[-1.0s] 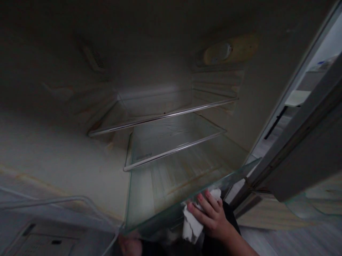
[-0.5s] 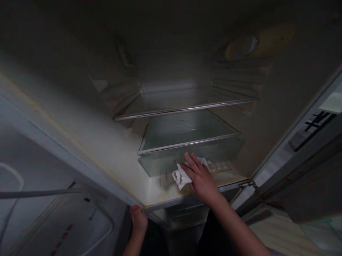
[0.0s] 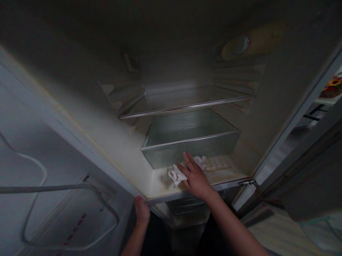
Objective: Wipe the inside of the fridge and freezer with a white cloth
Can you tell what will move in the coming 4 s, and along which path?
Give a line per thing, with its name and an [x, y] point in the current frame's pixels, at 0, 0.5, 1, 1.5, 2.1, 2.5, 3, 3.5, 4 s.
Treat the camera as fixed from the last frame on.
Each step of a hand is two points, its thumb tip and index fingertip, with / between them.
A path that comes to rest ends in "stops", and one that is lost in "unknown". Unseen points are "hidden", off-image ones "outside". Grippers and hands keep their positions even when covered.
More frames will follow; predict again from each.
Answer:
white cloth: [183, 172] [196, 170] [221, 168] [225, 172] [223, 176] [222, 175] [202, 174] [169, 177] [179, 196]
left hand: [139, 192]/[144, 196] [137, 195]/[145, 193] [149, 200]/[135, 192] [153, 191]/[129, 188] [152, 188]/[129, 185] [151, 188]/[127, 188] [152, 188]/[133, 185] [153, 189]/[139, 183] [155, 202]/[139, 192]
right hand: [184, 180]/[178, 166] [191, 179]/[188, 167] [215, 175]/[218, 164] [220, 179]/[219, 170] [219, 181]/[216, 172] [220, 182]/[217, 172] [199, 182]/[197, 170] [163, 186]/[173, 168] [181, 202]/[185, 192]

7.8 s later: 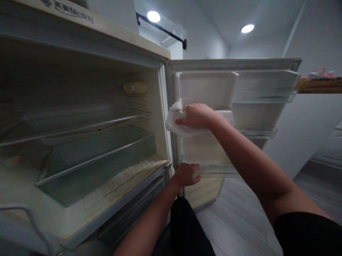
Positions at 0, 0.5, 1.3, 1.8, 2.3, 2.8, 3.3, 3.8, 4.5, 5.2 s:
white cloth: [190, 121] [188, 123] [204, 117] [205, 122] [208, 117] [206, 40] [191, 98] [182, 99] [184, 96] [169, 209]
fridge door with clear shelves: [230, 117] [233, 118] [232, 119] [233, 121] [233, 120] [226, 120] [233, 124] [233, 126] [239, 123] [231, 124]
left hand: [200, 178]/[197, 171] [207, 181]/[203, 171] [208, 180]/[204, 170] [207, 181]/[201, 173] [208, 180]/[203, 171] [211, 178]/[206, 169] [207, 184]/[200, 175] [203, 185]/[197, 176] [204, 186]/[199, 173] [169, 194]/[166, 181]
right hand: [174, 123]/[187, 119] [172, 121]/[185, 119] [190, 118]/[188, 113] [182, 119]/[179, 115] [211, 123]/[208, 115] [214, 71]/[210, 51] [194, 87]/[188, 85] [186, 103]/[186, 93] [201, 108]/[196, 99] [171, 197]/[166, 190]

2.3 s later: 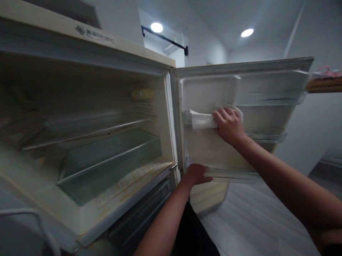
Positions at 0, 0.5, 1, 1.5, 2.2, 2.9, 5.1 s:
white cloth: [211, 119] [208, 50] [195, 101] [187, 103] [188, 100] [176, 207] [180, 225]
fridge door with clear shelves: [236, 121] [229, 121] [236, 125] [236, 126] [242, 124] [234, 125] [234, 125]
left hand: [213, 181]/[208, 172] [216, 179]/[210, 170] [212, 185]/[205, 175] [209, 185]/[202, 177] [210, 186]/[204, 173] [177, 193]/[173, 181] [178, 214]/[173, 198]
right hand: [214, 124]/[211, 117] [216, 77]/[212, 59] [197, 91]/[192, 90] [190, 107]/[190, 97] [205, 111]/[200, 102] [179, 195]/[173, 190] [175, 208]/[167, 217]

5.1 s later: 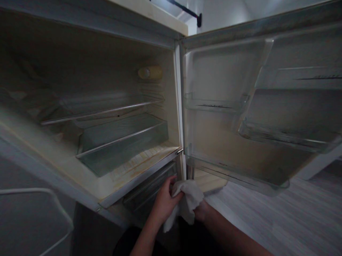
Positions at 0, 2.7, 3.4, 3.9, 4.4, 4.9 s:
white cloth: [184, 201] hidden hidden [294, 85] [304, 66] [314, 55]
fridge door with clear shelves: [248, 110] [243, 112] [242, 110] [239, 110] [239, 111] [241, 109]
left hand: [182, 191]/[178, 178] [221, 170]/[216, 160] [219, 169]/[216, 156] [215, 171]/[215, 157] stops

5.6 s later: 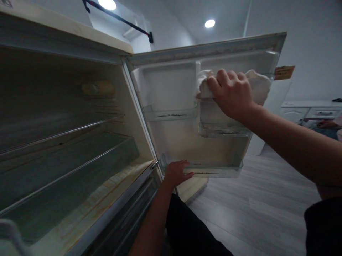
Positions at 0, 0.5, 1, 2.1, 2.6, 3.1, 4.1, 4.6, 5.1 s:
white cloth: [235, 84] [242, 90] [209, 121] [200, 120] [214, 138] [214, 135] [209, 133] [208, 127] [240, 130]
left hand: [193, 174]/[189, 165] [194, 172]/[190, 163] [190, 179]/[187, 167] [190, 177]/[188, 165] [190, 179]/[188, 166] [191, 176]/[188, 164] [194, 173]/[190, 160] [195, 170]/[190, 158] [196, 168]/[190, 157]
right hand: [214, 85]/[210, 79] [242, 93]/[244, 77] [216, 121]/[203, 118] [205, 123]/[202, 126] [215, 145]/[221, 146] [212, 137]/[211, 140] [209, 143]/[212, 137] [212, 128]/[211, 128] [241, 131]/[238, 120]

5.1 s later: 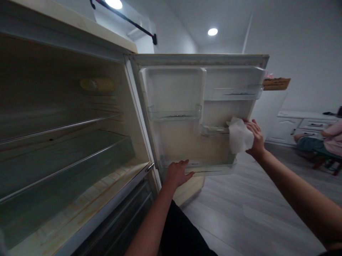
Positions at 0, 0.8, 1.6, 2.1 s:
white cloth: [240, 136] [161, 138] [178, 150] [191, 161]
left hand: [194, 172]/[188, 160] [186, 184]/[184, 168] unknown
right hand: [240, 137]/[238, 126] [166, 140]/[158, 129] [182, 158]/[173, 150] [204, 155]/[189, 150]

